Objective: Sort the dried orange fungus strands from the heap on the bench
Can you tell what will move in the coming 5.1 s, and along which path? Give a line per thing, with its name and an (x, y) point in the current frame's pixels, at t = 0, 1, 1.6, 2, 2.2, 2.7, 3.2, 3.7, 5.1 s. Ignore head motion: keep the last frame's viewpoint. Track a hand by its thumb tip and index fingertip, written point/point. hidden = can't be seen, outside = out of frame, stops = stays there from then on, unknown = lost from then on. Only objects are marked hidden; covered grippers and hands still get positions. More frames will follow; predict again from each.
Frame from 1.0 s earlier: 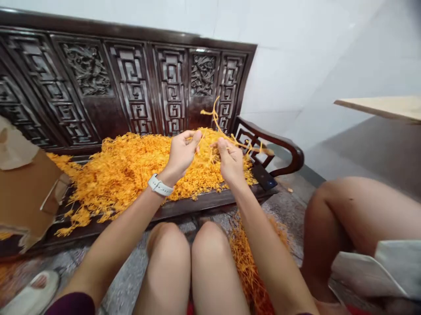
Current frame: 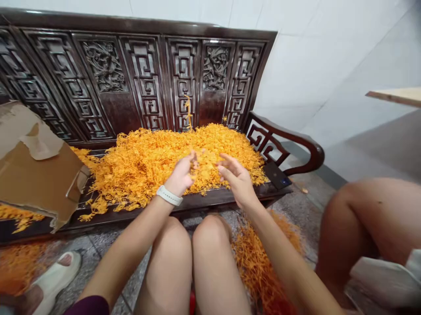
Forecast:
branching orange fungus strand: (203, 139) (229, 186) (238, 193) (198, 154) (198, 158) (213, 125) (240, 152) (239, 162) (199, 157)
right hand: (220, 168)/(221, 157) (225, 181)/(220, 187) (230, 203)/(231, 223) outside (243, 172)/(243, 186) (249, 174)/(246, 173) (249, 165)/(249, 156) (240, 172)/(236, 174) (205, 304)/(205, 283)

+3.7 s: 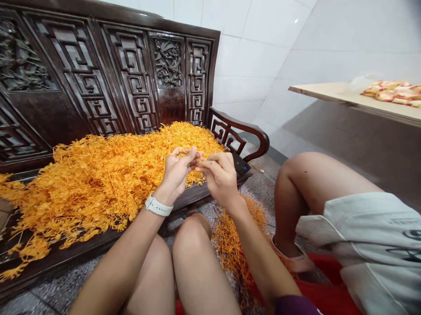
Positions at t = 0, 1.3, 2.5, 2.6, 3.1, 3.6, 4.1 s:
branching orange fungus strand: (197, 157) (159, 158) (168, 166) (168, 169) (166, 175) (174, 167) (185, 165)
left hand: (198, 147)/(190, 151) (157, 141)/(160, 152) (173, 156)/(171, 162) (168, 157)/(168, 163) unknown
right hand: (199, 167)/(196, 170) outside/(171, 301) (151, 288)/(148, 298) (143, 280)/(145, 272) (170, 178)/(168, 167) (191, 160)/(189, 159) (180, 180)/(188, 161)

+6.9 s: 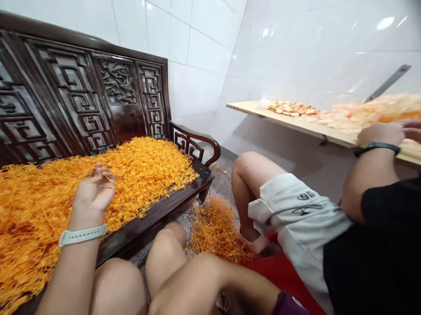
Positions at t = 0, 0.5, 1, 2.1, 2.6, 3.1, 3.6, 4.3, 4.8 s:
branching orange fungus strand: (100, 175) (109, 140) (202, 188) hidden hidden hidden hidden hidden hidden
small orange fungus sprig: hidden hidden hidden hidden hidden (123, 162) (135, 138) (156, 131) (148, 162)
left hand: (111, 173)/(96, 164) (118, 166)/(112, 159) (192, 209)/(189, 212) outside (101, 172)/(93, 163) (97, 187)/(98, 179) (96, 186)/(95, 180) (112, 174)/(106, 170) (142, 167)/(146, 169)
right hand: (158, 223)/(158, 221) (181, 204)/(178, 198) (199, 184)/(194, 174) (190, 201)/(206, 213) (110, 176)/(122, 179) (119, 152)/(121, 155) (132, 128)/(138, 135) (160, 129)/(165, 134) (147, 151)/(154, 155)

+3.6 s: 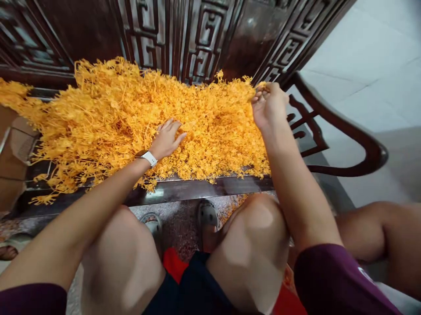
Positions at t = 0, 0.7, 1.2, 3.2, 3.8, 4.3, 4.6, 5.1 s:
small orange fungus sprig: (259, 89) (369, 101) (284, 148) (196, 143) (222, 156) (207, 131) (180, 117) (222, 135)
left hand: (186, 133)/(184, 124) (217, 135)/(209, 123) (272, 152)/(263, 152) (214, 134)/(204, 140) (228, 157)/(227, 152) (213, 127)/(208, 125) (180, 94)/(185, 101) (223, 131)/(224, 131)
right hand: (270, 69)/(266, 86) (387, 101)/(381, 115) (304, 133)/(308, 146) (282, 110)/(272, 110) (241, 150)/(231, 150) (219, 196)/(219, 200) (259, 137)/(237, 154) (216, 140)/(219, 138)

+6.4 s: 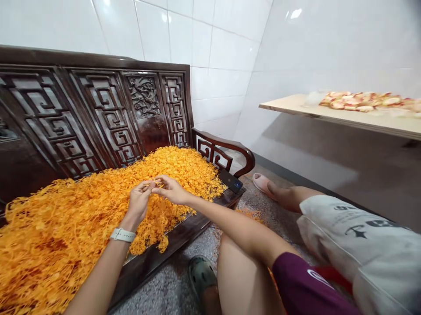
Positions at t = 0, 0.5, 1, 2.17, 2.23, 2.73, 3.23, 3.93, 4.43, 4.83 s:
small orange fungus sprig: (154, 184) (127, 193) (114, 175) hidden hidden hidden hidden hidden hidden hidden
branching orange fungus strand: hidden hidden hidden (126, 139) (116, 143) (101, 153) (69, 169) (107, 155) (109, 158) (74, 148)
left hand: (157, 185)/(154, 185) (133, 188)/(129, 189) (112, 170)/(110, 177) (127, 140)/(127, 145) (118, 135)/(119, 143) (79, 137)/(89, 145) (63, 149)/(80, 163) (110, 161)/(108, 147) (121, 163)/(118, 161) (83, 145)/(76, 146)
right hand: (148, 193)/(151, 184) (134, 192)/(139, 191) (138, 265)/(141, 257) (164, 154)/(166, 160) (167, 154)/(170, 160) (153, 167)/(161, 173) outside (124, 173)/(130, 165) outside/(120, 312) (139, 181)/(136, 187)

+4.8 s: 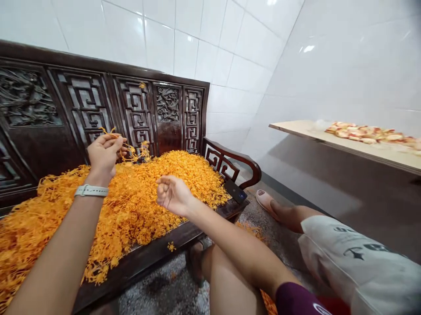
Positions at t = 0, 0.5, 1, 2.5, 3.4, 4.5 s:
branching orange fungus strand: (117, 138) (155, 137) (160, 141) (149, 154) (122, 149) (125, 147)
left hand: (124, 137)/(118, 137) (156, 136)/(156, 135) (167, 155)/(167, 151) (153, 152)/(159, 155) (139, 158)/(137, 160) (141, 157)/(138, 158)
right hand: (163, 174)/(160, 178) (159, 167)/(163, 167) (175, 158)/(179, 166) (162, 175)/(167, 182) (141, 226)/(145, 225) (132, 275)/(142, 270)

